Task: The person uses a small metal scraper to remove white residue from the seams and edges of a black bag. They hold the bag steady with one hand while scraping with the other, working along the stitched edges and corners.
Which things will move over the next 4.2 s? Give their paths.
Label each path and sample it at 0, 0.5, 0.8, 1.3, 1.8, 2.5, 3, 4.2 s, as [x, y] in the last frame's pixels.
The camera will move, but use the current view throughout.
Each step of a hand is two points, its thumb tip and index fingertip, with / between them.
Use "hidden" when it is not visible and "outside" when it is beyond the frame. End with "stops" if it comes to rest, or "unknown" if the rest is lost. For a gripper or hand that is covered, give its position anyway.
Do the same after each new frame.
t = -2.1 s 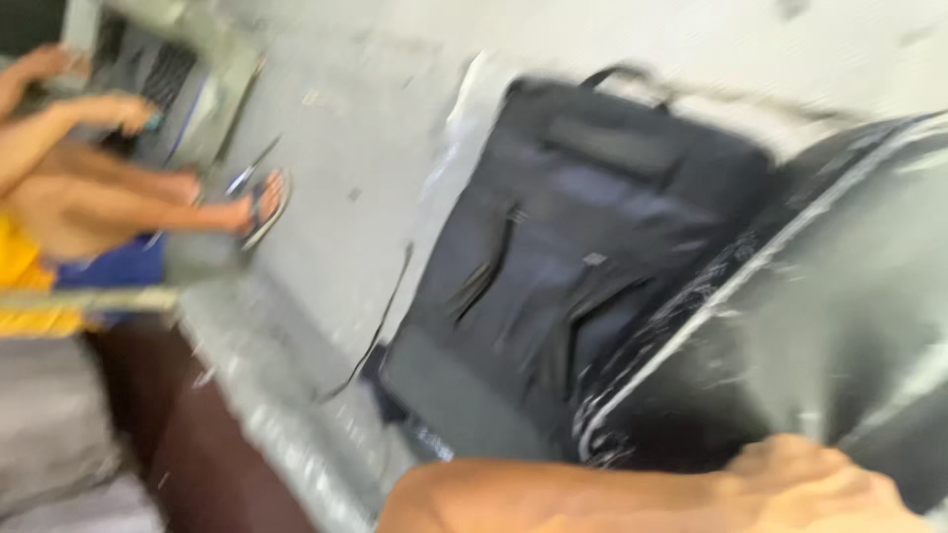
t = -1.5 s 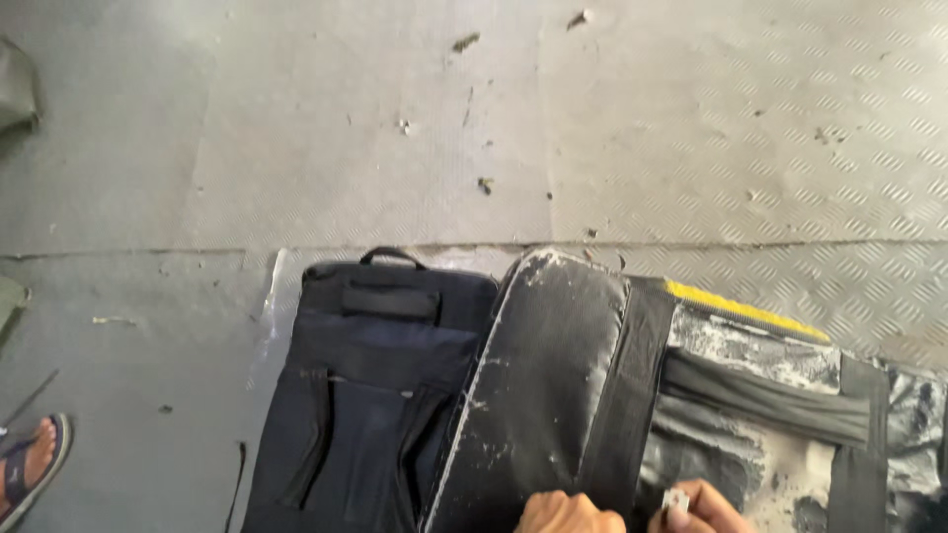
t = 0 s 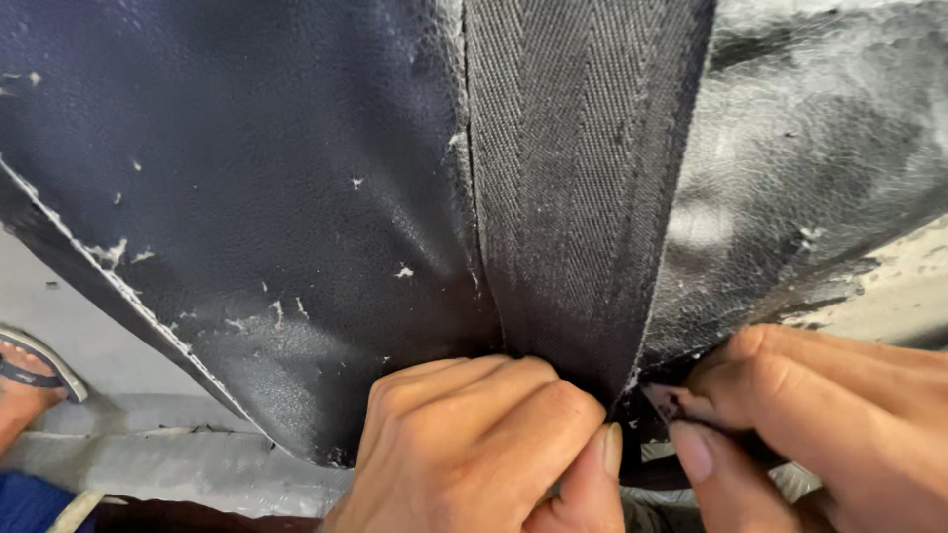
worn black leather bag with peeling patches: [592, 185] [521, 293] [487, 350] [507, 307] [495, 321] [488, 346] [551, 339] [630, 320]
small metal razor blade: [677, 406] [610, 447] outside [575, 499] [564, 495] [560, 505] [616, 511] [679, 500]
left hand: [591, 434]/[552, 450] [504, 491]/[474, 501] [500, 532]/outside [512, 525]/outside [503, 530]/outside outside outside outside
right hand: [697, 414]/[711, 393] [613, 448]/[610, 443] [593, 529]/[617, 523] [579, 500]/[612, 509] [564, 496]/[580, 493] [573, 517]/[582, 508] [622, 516]/[645, 516] [688, 511]/[715, 513]

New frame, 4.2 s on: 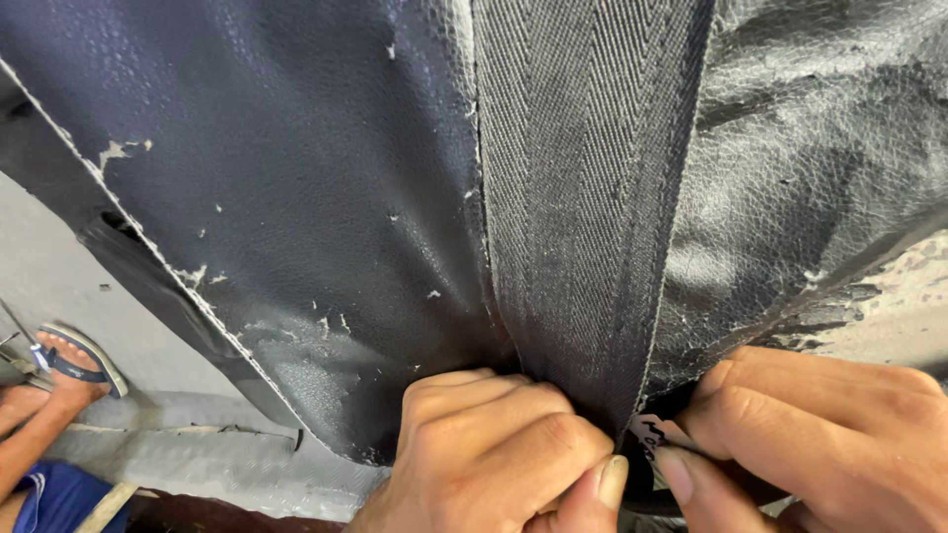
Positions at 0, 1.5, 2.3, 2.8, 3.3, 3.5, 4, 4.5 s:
worn black leather bag with peeling patches: [607, 192] [619, 193] [582, 230] [575, 241] [565, 225] [565, 221] [566, 189] [559, 182]
small metal razor blade: [661, 434] [659, 411] hidden hidden hidden [659, 506] [613, 420] [606, 423]
left hand: [619, 456]/[577, 467] [612, 457]/[582, 470] [610, 414]/[525, 474] [570, 413]/[517, 452] [534, 431]/[502, 456] [543, 428]/[510, 450] [546, 420]/[514, 431] [542, 417]/[514, 427]
right hand: [670, 447]/[700, 446] [681, 440]/[719, 444] [700, 522]/[687, 502] [670, 531]/[653, 510] [664, 520]/[664, 498] [666, 492]/[674, 469] [634, 451]/[644, 437] [626, 451]/[639, 442]

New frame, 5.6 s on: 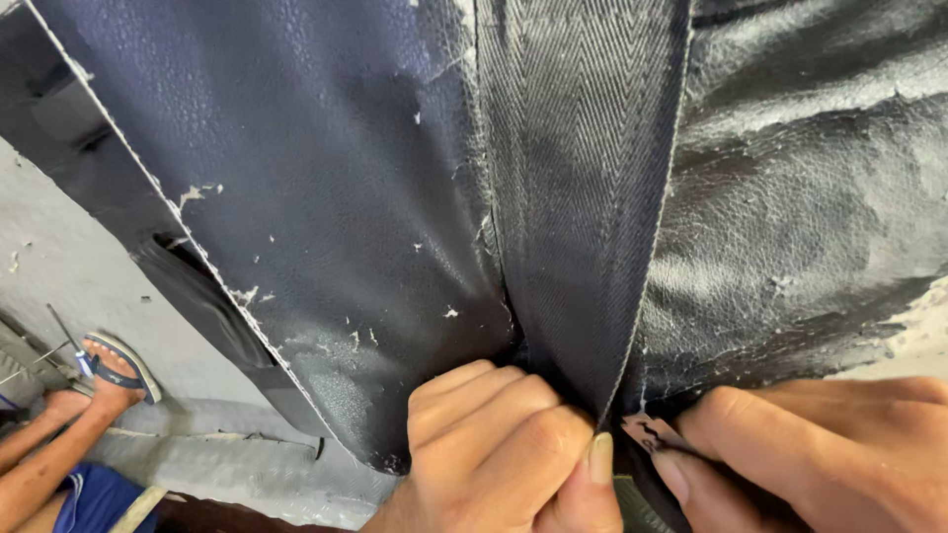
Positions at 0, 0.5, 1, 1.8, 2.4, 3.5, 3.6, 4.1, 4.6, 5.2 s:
worn black leather bag with peeling patches: [615, 200] [594, 209] [593, 211] [592, 215] [599, 212] [624, 229] [622, 229] [625, 204] [625, 207] [608, 232]
small metal razor blade: [655, 434] [632, 409] [625, 406] [616, 406] [625, 405] hidden hidden hidden hidden hidden
left hand: [600, 428]/[575, 435] [581, 444]/[556, 436] [579, 439]/[555, 439] [574, 444]/[549, 447] [584, 449]/[559, 452] [587, 467]/[592, 441] [581, 471]/[591, 443] [596, 453]/[585, 459] [590, 430]/[586, 452] [600, 461]/[617, 481]
right hand: [671, 457]/[690, 447] [670, 430]/[704, 430] [642, 444]/[653, 422] [638, 443]/[665, 434] [657, 448]/[681, 438] outside/[699, 512] [715, 527]/[699, 503] [725, 506]/[713, 483] [727, 499]/[721, 475] [704, 512]/[711, 488]

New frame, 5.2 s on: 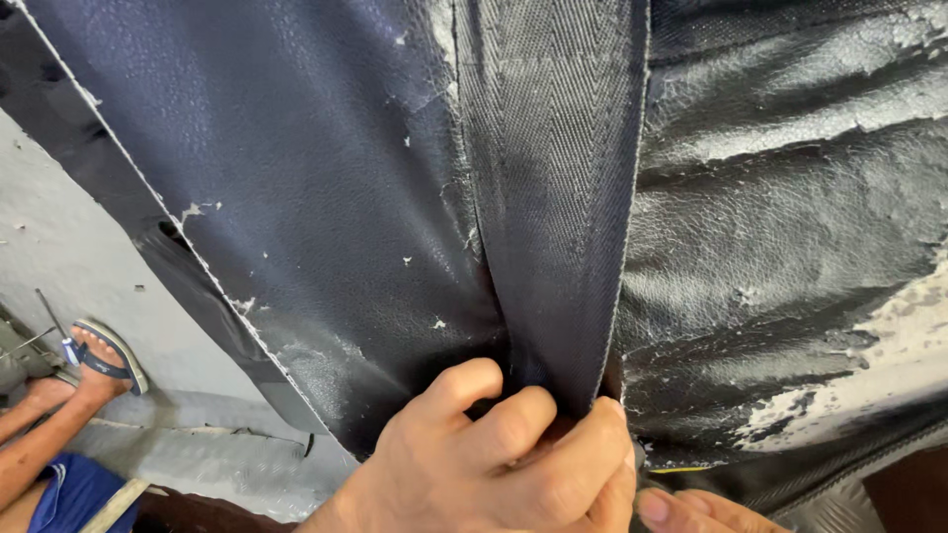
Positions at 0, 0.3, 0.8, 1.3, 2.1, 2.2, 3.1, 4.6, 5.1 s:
worn black leather bag with peeling patches: [615, 207] [613, 201] [603, 206] [590, 208] [578, 210] [581, 208] [578, 197] [575, 187] [571, 174]
small metal razor blade: hidden hidden [654, 430] [656, 440] [629, 433] [633, 438] [625, 428] [601, 408] [601, 405]
left hand: [601, 433]/[617, 451] [582, 420]/[584, 473] [571, 431]/[580, 470] [546, 434]/[575, 454] [541, 448]/[573, 459] [544, 451]/[576, 462] [548, 464]/[569, 462] [543, 448]/[563, 454] [539, 453]/[557, 448]
right hand: [700, 494]/[707, 469] [700, 476]/[715, 449] [666, 435]/[690, 429] [665, 441]/[679, 434] [636, 436]/[662, 436] [639, 438]/[665, 439] [636, 435]/[677, 445] [622, 428]/[666, 435] [623, 433]/[663, 434]

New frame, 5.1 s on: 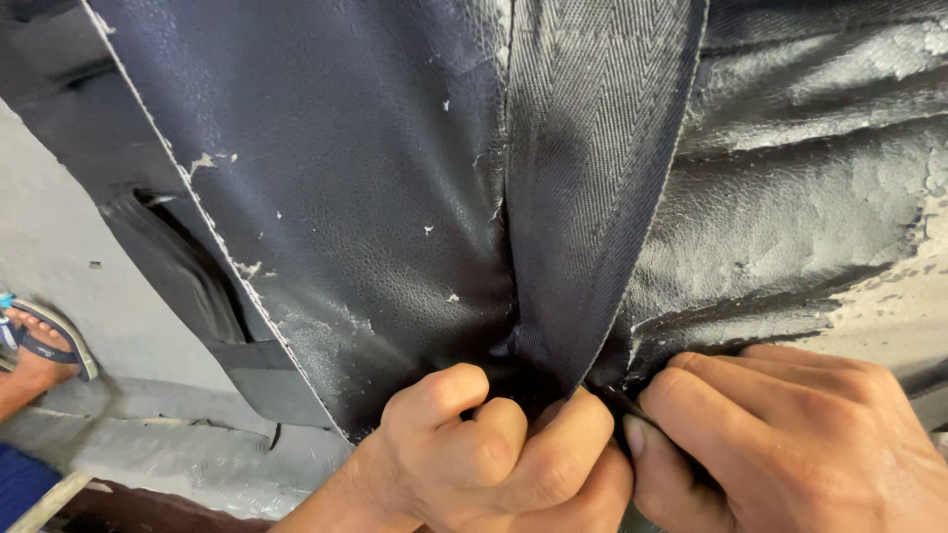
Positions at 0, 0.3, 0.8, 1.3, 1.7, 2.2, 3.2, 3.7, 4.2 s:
worn black leather bag with peeling patches: [622, 185] [633, 186] [724, 200] [712, 195] [625, 210] [614, 226] [605, 231] [606, 230] [612, 226]
small metal razor blade: [624, 403] [636, 395] [660, 410] [685, 425] [706, 438] [653, 353] [644, 435] stops
left hand: [582, 447]/[600, 442] [588, 449]/[607, 445] [612, 453]/[595, 430] [620, 435]/[566, 463] [612, 452]/[572, 472] [604, 458]/[566, 478] [612, 450]/[572, 467] [610, 448]/[570, 465] [618, 450]/[567, 474]
right hand: [644, 429]/[683, 430] [661, 417]/[677, 402] outside/[671, 488] outside/[682, 476] [718, 452]/[729, 440] [697, 363]/[672, 345] [655, 452]/[687, 446] [652, 445]/[690, 446] [660, 444]/[694, 440]

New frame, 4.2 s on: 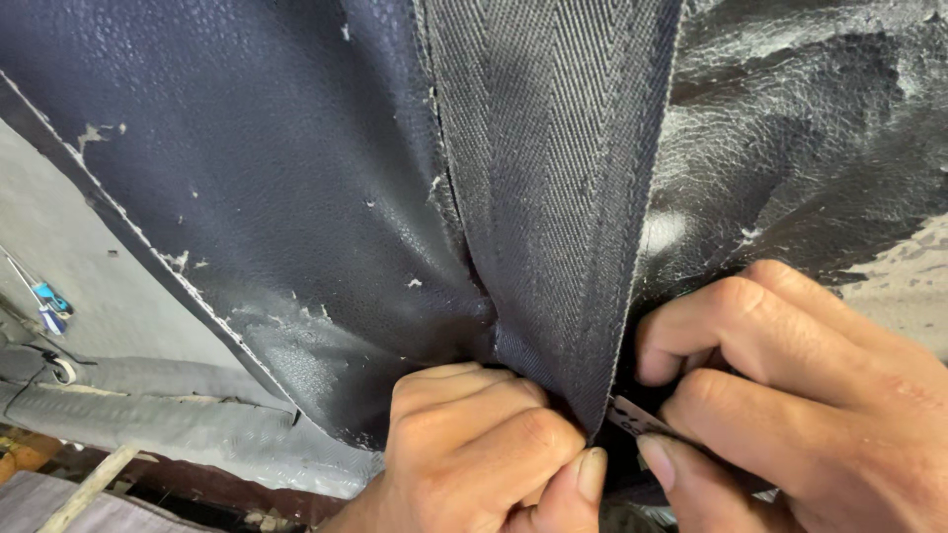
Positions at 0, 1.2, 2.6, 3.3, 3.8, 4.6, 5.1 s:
worn black leather bag with peeling patches: [592, 175] [600, 168] [611, 128] [612, 116] [612, 109] [616, 108] [612, 119]
small metal razor blade: [638, 419] [642, 420] [654, 415] [656, 419] [655, 418] [685, 408] [648, 416]
left hand: [596, 446]/[533, 474] [607, 452]/[554, 475] [628, 444]/[566, 459] [634, 441]/[571, 451] [624, 442]/[558, 462] [630, 447]/[563, 473] [629, 455]/[568, 464]
right hand: [653, 435]/[692, 433] [652, 436]/[700, 438] [664, 435]/[722, 428] [665, 440]/[736, 433] [661, 441]/[732, 433] [685, 432]/[728, 426] [658, 442]/[715, 438]

